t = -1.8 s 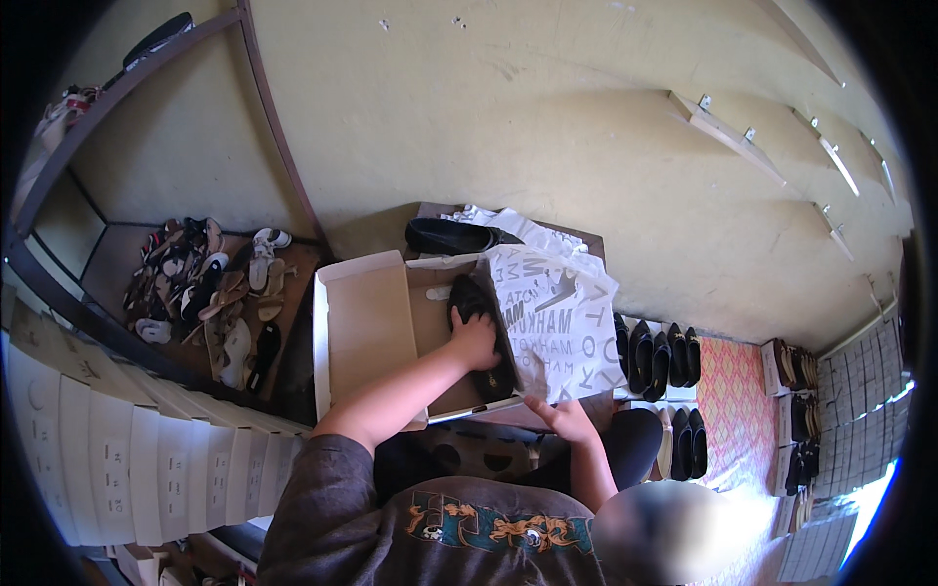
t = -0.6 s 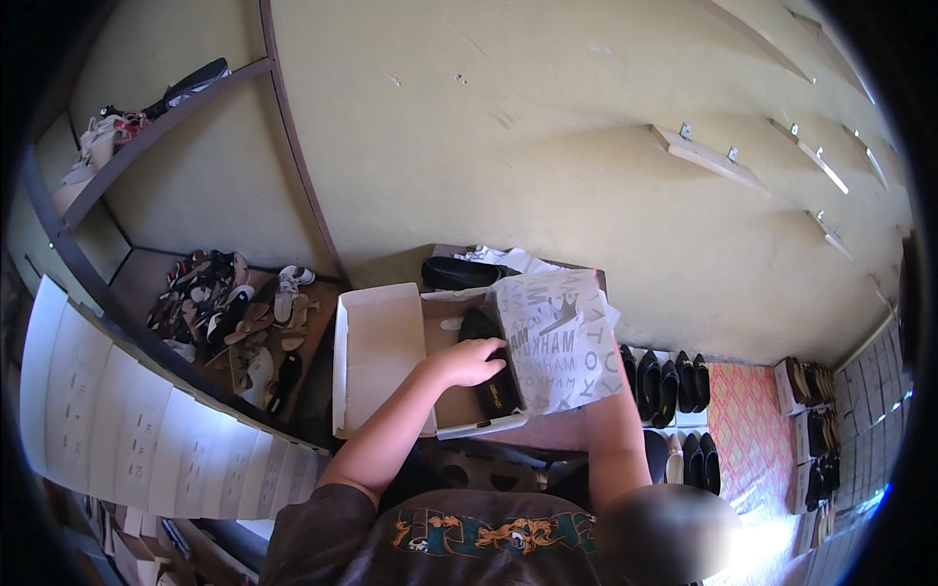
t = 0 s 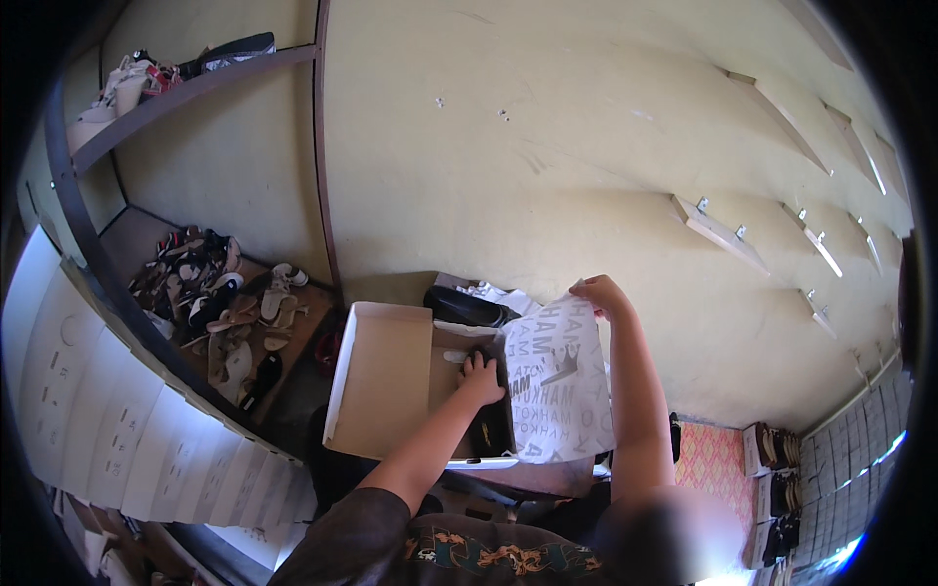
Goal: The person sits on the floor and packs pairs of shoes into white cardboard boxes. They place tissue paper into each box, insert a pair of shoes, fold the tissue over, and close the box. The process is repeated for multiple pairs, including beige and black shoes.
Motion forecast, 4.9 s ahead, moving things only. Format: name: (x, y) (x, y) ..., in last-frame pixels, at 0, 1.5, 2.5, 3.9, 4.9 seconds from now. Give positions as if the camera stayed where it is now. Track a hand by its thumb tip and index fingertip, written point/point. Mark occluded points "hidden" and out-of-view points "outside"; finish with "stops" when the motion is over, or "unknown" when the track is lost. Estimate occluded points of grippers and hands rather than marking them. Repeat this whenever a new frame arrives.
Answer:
printed tissue paper sheet: (557, 381) (530, 365) (530, 365) (436, 388) (444, 393)
left hand: (502, 392)/(492, 358) (503, 394)/(493, 357) (488, 440)/(491, 370) (422, 385)/(419, 386) (498, 441)/(460, 446)
right hand: (572, 290)/(573, 294) (585, 451)/(564, 447) (579, 428)/(577, 414) (454, 353)/(463, 332) (441, 364)/(443, 345)

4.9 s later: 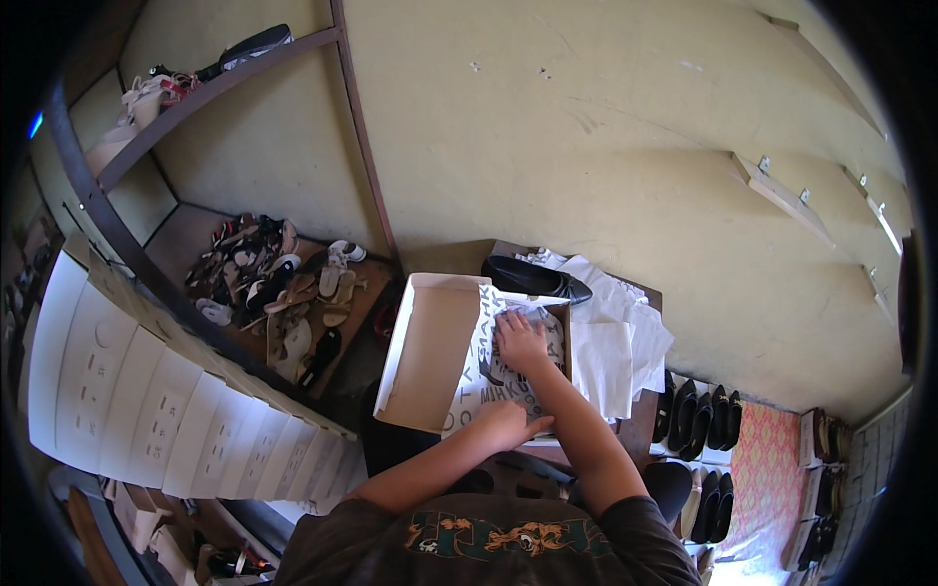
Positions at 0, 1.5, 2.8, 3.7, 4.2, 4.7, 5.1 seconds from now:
printed tissue paper sheet: (501, 366) (525, 365) (527, 365) (533, 358) (533, 356) (521, 351) (521, 351)
left hand: (552, 420)/(514, 422) (554, 426)/(531, 420) (553, 442)/(520, 429) (510, 422)/(504, 399) (498, 421)/(493, 410) (540, 350)/(541, 346) (531, 323)/(534, 324)
right hand: (500, 336)/(502, 316) (494, 346)/(496, 326) (502, 349)/(500, 329) (494, 341)/(496, 319) (497, 339)/(498, 327) (556, 280)/(548, 273) (565, 313)/(555, 289)

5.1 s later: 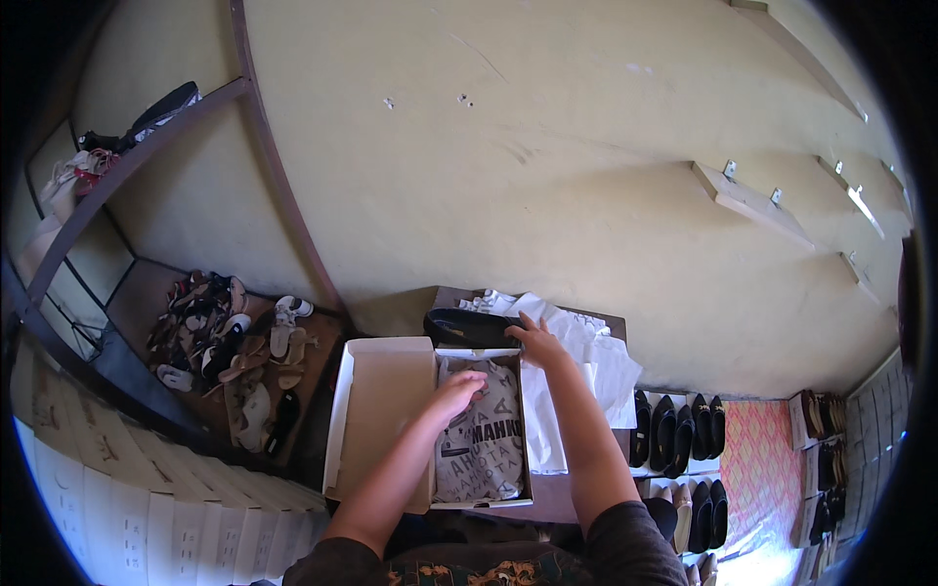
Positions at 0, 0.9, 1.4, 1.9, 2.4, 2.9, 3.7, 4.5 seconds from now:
black flat shoe: (476, 328) (498, 396) (490, 424) (460, 420) (463, 422) (457, 421) stops
left hand: (483, 379)/(488, 376) (476, 430)/(488, 420) (490, 503)/(469, 490) (486, 521)/(474, 472) (477, 517)/(454, 484) (461, 512)/(445, 491) stops
right hand: (523, 355)/(509, 332) (497, 492)/(501, 434) (499, 495)/(480, 445) (467, 486)/(447, 440) (470, 486)/(454, 444) (448, 479)/(444, 440) (454, 480)/(446, 451) (450, 470)/(438, 448)

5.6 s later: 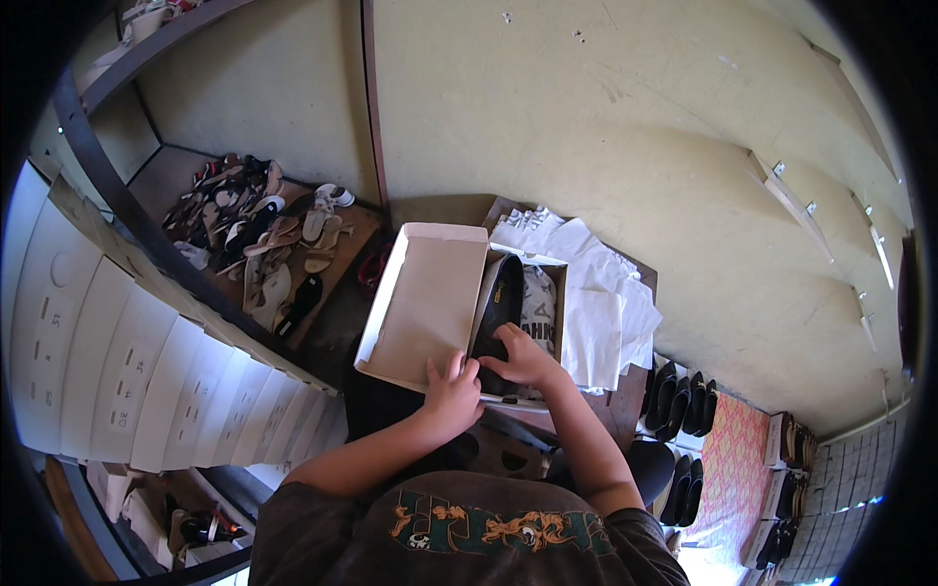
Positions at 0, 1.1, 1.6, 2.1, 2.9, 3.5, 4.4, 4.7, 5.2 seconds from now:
white cardboard shoe box: (465, 314) (463, 312) (460, 313) (458, 316) (467, 306) (512, 324) (485, 320) (390, 349) (159, 578)
left hand: (482, 406)/(468, 387) (483, 410)/(483, 380) (508, 412)/(502, 374) (507, 417)/(497, 393) (404, 314)/(366, 296) (522, 365)/(517, 329) (440, 418)/(395, 353) (389, 523)/(305, 472) outside
right hand: (485, 362)/(495, 337) (483, 365)/(489, 345) (499, 322)/(494, 299) (490, 317)/(490, 298) (560, 351)/(552, 339) (574, 356)/(559, 340) (553, 415)/(561, 346) (539, 451)/(537, 391) outside

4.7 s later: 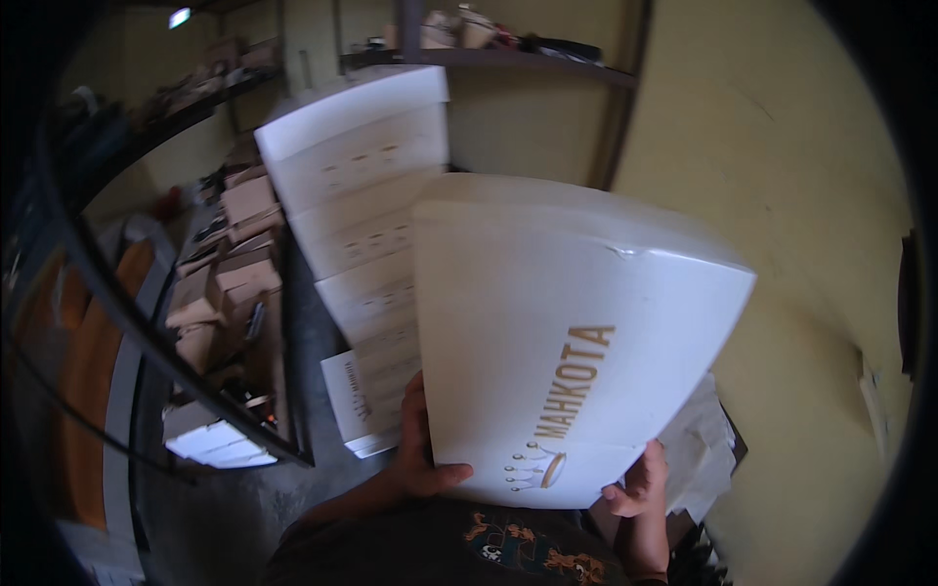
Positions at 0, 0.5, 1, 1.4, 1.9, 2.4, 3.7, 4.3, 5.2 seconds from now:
white cardboard shoe box: (564, 349) (246, 348) (263, 391) (324, 413) (348, 394) (356, 387) (344, 375) hidden hidden
left hand: (465, 464)/(446, 386) (295, 503)/(276, 435) (262, 452)/(244, 430) (313, 443)/(302, 437) (338, 414)/(330, 414) (346, 405)/(337, 405) (386, 434)/(384, 422) (591, 473)/(606, 467) (666, 585)/outside
right hand: (602, 489)/(636, 429) (427, 488)/(370, 444) (345, 440)/(321, 381) (376, 438)/(365, 411) (402, 440)/(393, 420) (415, 437)/(407, 421) (443, 423)/(432, 401) (647, 531)/(661, 515) outside

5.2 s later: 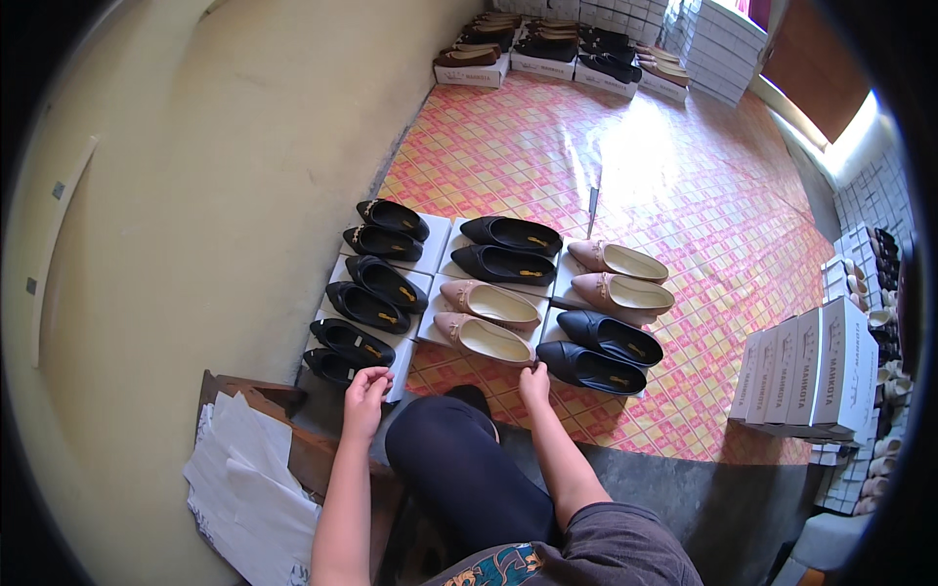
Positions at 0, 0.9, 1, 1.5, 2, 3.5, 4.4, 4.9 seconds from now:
white cardboard shoe box: (482, 322) (484, 326) (484, 326) (471, 324) (258, 426) (298, 571) (279, 563) (280, 561)
pair of beige flat shoes: (488, 321) (479, 323) (479, 323) (469, 324) (256, 419) (267, 576) (189, 551) (212, 521)
left hand: (384, 378)/(387, 371) (399, 366)/(404, 363) (399, 365)/(404, 363) (379, 376)/(374, 363) (234, 497)/(220, 479) (263, 565)/(275, 571) (187, 561)/(181, 551) (205, 521)/(206, 511)
right hand: (528, 368)/(535, 364) (522, 356)/(522, 368) (521, 361)/(521, 371) (533, 369)/(530, 375) (394, 417)/(401, 415) (337, 570)/(356, 563) (306, 539)/(310, 500) (312, 540)/(311, 505)

